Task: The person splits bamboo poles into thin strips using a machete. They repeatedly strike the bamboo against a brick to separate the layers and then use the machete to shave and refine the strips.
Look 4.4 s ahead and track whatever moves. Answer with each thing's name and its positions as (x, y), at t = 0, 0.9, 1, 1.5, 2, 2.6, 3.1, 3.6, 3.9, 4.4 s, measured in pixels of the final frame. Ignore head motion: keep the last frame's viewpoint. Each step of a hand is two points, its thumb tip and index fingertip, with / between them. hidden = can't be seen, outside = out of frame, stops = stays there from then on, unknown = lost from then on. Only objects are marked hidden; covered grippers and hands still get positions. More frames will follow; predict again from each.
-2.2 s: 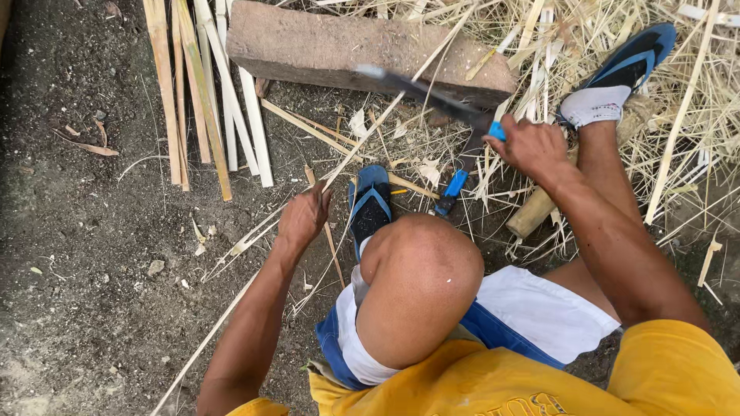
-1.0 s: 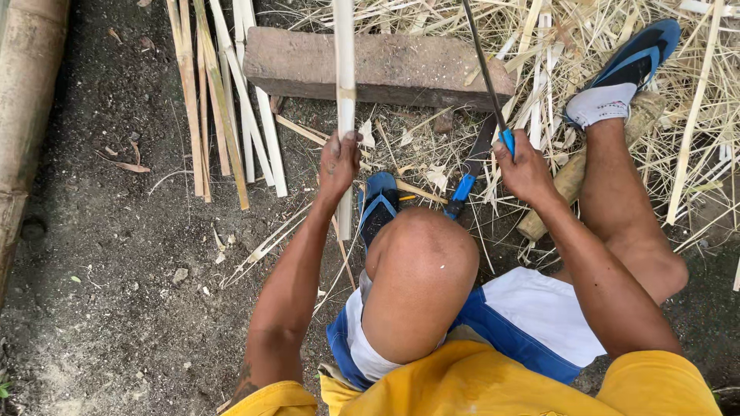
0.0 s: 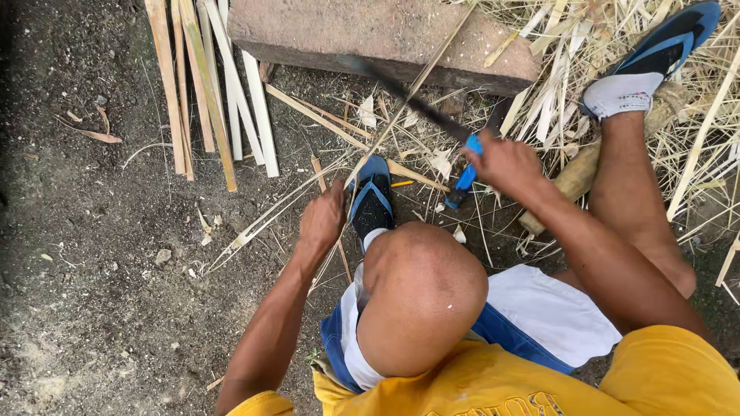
machete with blue handle: (428, 112) (379, 173) (389, 154) (376, 160) (455, 79) (473, 68) (416, 129) (382, 174) (629, 36) (502, 65)
long pale bamboo strip: (399, 112) (410, 94) (406, 96) (419, 84) (384, 118) (393, 127) (405, 126) (354, 176) (330, 199) (336, 196)
left hand: (340, 193)/(339, 187) (362, 185)/(356, 182) (357, 189)/(350, 189) (364, 179)/(367, 186) (331, 204)/(333, 207) (344, 201)/(342, 196) (399, 153)/(402, 157) (349, 184)/(340, 191) (307, 225)/(302, 233) (322, 223)/(325, 231)
right hand: (465, 154)/(488, 150) (431, 198)/(454, 184) (432, 189)/(456, 180) (432, 191)/(450, 178) (486, 120)/(513, 123) (492, 109)/(521, 112) (461, 169)/(483, 160) (443, 193)/(463, 175) (602, 73)/(612, 94) (509, 101)/(532, 107)

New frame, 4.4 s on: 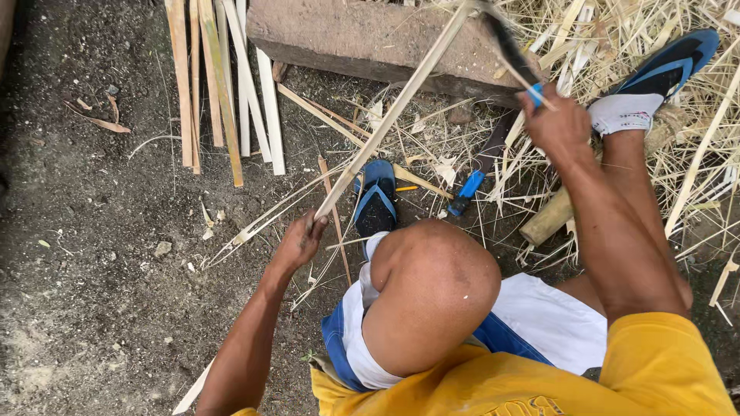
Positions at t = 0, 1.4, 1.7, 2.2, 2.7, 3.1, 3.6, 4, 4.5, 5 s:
machete with blue handle: (515, 60) (463, 86) (481, 72) (544, 68) (489, 73) (417, 146) (484, 95) (449, 109) (518, 66) (452, 97)
long pale bamboo strip: (341, 187) (350, 192) (369, 177) (359, 193) (359, 201) (349, 192) (329, 199) (345, 191) (328, 202) (342, 192)
left hand: (326, 214)/(328, 222) (345, 199)/(345, 195) (391, 147)/(390, 128) (363, 188)/(363, 200) (355, 204)/(353, 223) (354, 193)/(349, 197) (331, 199)/(326, 204) (372, 177)/(355, 175) (336, 204)/(324, 199) (345, 193)/(340, 181)
right hand: (520, 97)/(542, 104) (493, 135)/(519, 129) (500, 126)/(524, 128) (554, 113)/(569, 120) (527, 110)/(551, 111) (463, 182)/(482, 171) (528, 131)/(554, 131) (479, 159)/(498, 161) (531, 108)/(553, 116) (483, 138)/(506, 138)

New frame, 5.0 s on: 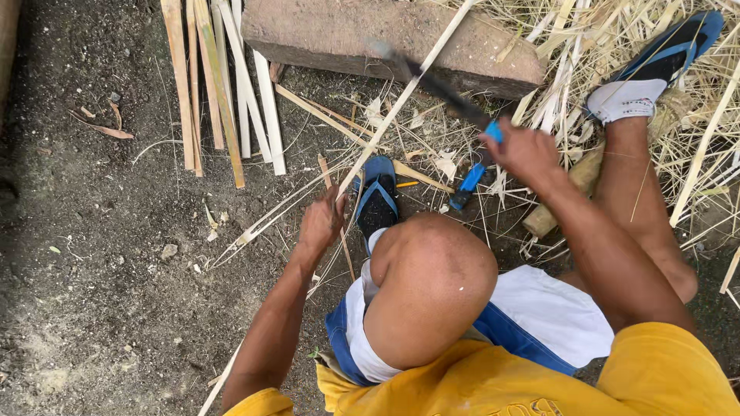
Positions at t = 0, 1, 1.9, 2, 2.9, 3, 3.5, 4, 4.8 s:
machete with blue handle: (449, 96) (568, 35) (392, 108) (388, 109) (472, 86) (498, 78) (511, 93) (580, 85) (482, 79)
long pale bamboo strip: (341, 194) (330, 206) (180, 343) (165, 345) (209, 295) (221, 292) (239, 296) (193, 317) (207, 295)
bunch of thin bamboo shavings: hidden hidden hidden hidden (388, 79) (404, 12) (468, 73) (474, 29) (448, 53)
left hand: (344, 195)/(340, 183) (332, 211)/(333, 223) (331, 199)/(320, 192) (317, 205)/(293, 193) (357, 116)/(356, 110) (388, 60)/(386, 60) (395, 144)/(379, 124) (325, 208)/(326, 208) (374, 116)/(379, 106)
right hand: (481, 136)/(505, 136) (558, 73)/(576, 91) (424, 153)/(443, 158) (421, 153)/(441, 159) (470, 146)/(483, 137) (488, 146)/(497, 132) (504, 152)/(498, 149) (507, 139)/(510, 132) (485, 135)/(490, 133)

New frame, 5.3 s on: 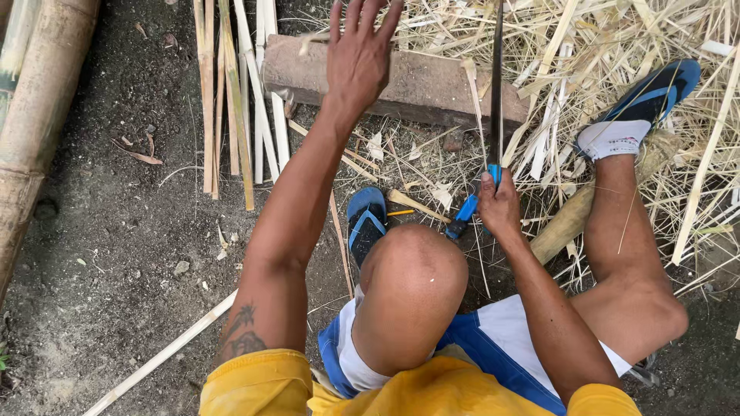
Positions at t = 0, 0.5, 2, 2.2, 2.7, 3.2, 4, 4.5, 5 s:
machete with blue handle: (496, 110) (398, 116) (524, 124) (439, 149) (414, 157) (418, 143) (407, 164) (408, 158) (423, 136)
wide pale bamboo strip: (277, 110) (277, 110) (486, 85) (485, 91) (471, 87) (462, 97) (452, 115) (434, 134) (425, 158)
left hand: (376, 38)/outside (326, 160)/(309, 145) (423, 171)/(424, 171) (421, 168)/(421, 179) (391, 183)/(392, 199) (379, 194)/(378, 200) (380, 209)/(368, 197) (399, 186)/(383, 177) (415, 188)/(397, 175)
right hand: (484, 172)/(487, 183) (412, 169)/(424, 168) (513, 186)/(527, 182) (475, 197)/(494, 196) (466, 179)/(489, 171) (466, 157)/(488, 158) (465, 174)/(486, 171) (463, 177)/(486, 169) (458, 179)/(478, 175)

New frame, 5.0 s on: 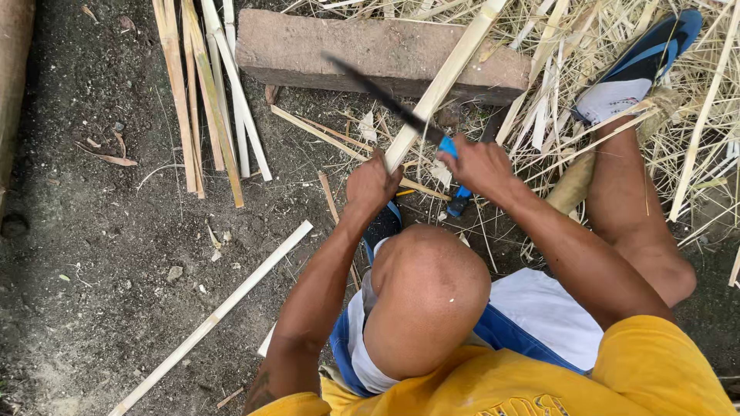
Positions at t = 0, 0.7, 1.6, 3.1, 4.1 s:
machete with blue handle: (402, 113) (444, 75) (494, 59) (553, 54) (479, 54)
wide pale bamboo strip: (407, 136) (376, 166) (358, 197) (361, 181) (349, 189)
left hand: (399, 169)/(379, 157) (376, 192)/(354, 185) (340, 228)/(328, 216) (366, 194)/(344, 178) (344, 193)/(342, 210)
right hand: (442, 156)/(462, 149) (466, 126)/(491, 126) (516, 104)/(541, 107) (539, 94)/(516, 106) (498, 119)/(526, 119)

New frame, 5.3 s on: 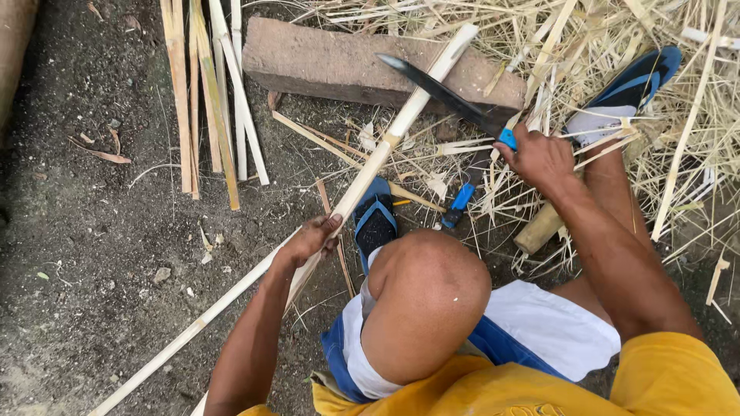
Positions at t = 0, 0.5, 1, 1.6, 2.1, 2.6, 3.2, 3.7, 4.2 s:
machete with blue handle: (457, 104) (388, 158) (462, 81) (386, 174) (422, 129) (484, 76) (483, 72) (468, 70) (452, 107)
wide pale bamboo strip: (335, 220) (358, 195) (350, 197) (374, 178) (380, 165) (339, 207) (321, 216) (293, 224) (227, 119)
left hand: (339, 216)/(342, 229) (365, 180)/(362, 179) (346, 201)/(343, 202) (361, 194)/(360, 184) (365, 189)/(363, 183) (337, 214)/(333, 216) (321, 215)/(318, 209) (393, 171)/(394, 167) (319, 107)/(312, 95)
right hand: (505, 130)/(529, 126) (439, 190)/(457, 174) (485, 132)/(509, 132) (442, 198)/(459, 182) (454, 174)/(475, 174) (502, 123)/(524, 131) (505, 118)/(529, 126) (492, 119)/(513, 123) (474, 160)/(494, 161)

